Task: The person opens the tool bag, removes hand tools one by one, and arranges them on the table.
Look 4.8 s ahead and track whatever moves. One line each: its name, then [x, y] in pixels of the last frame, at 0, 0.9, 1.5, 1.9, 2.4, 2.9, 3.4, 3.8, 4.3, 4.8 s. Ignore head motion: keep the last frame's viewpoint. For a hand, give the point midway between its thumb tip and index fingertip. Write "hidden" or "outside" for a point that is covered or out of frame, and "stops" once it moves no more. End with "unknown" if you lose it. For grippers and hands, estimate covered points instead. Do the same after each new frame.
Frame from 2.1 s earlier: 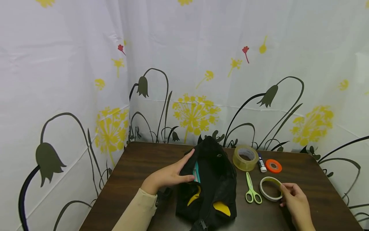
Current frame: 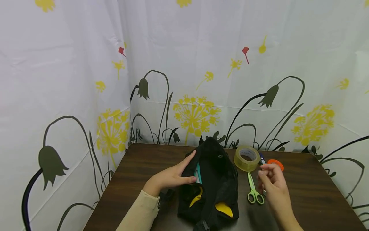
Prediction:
teal utility knife: [198, 173] [198, 173] [198, 173] [198, 173] [198, 173] [198, 172] [198, 172] [200, 173] [202, 172] [204, 167]
right hand: [251, 167] [197, 147] [194, 148] [193, 157] [195, 163] [190, 166] [192, 170] [192, 166] [192, 164] [195, 161]

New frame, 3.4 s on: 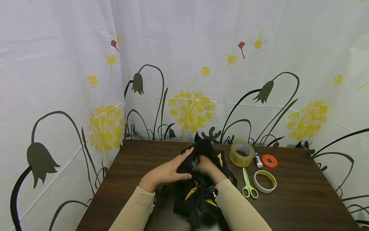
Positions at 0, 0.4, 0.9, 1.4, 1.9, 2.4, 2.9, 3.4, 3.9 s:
teal utility knife: [194, 168] [196, 169] [198, 168] [199, 164] [208, 166] [221, 165] [236, 172] [273, 176] [294, 190]
right hand: [187, 167] [188, 162] [188, 160] [191, 157] [200, 161] [214, 159] [229, 167] [264, 172] [286, 183]

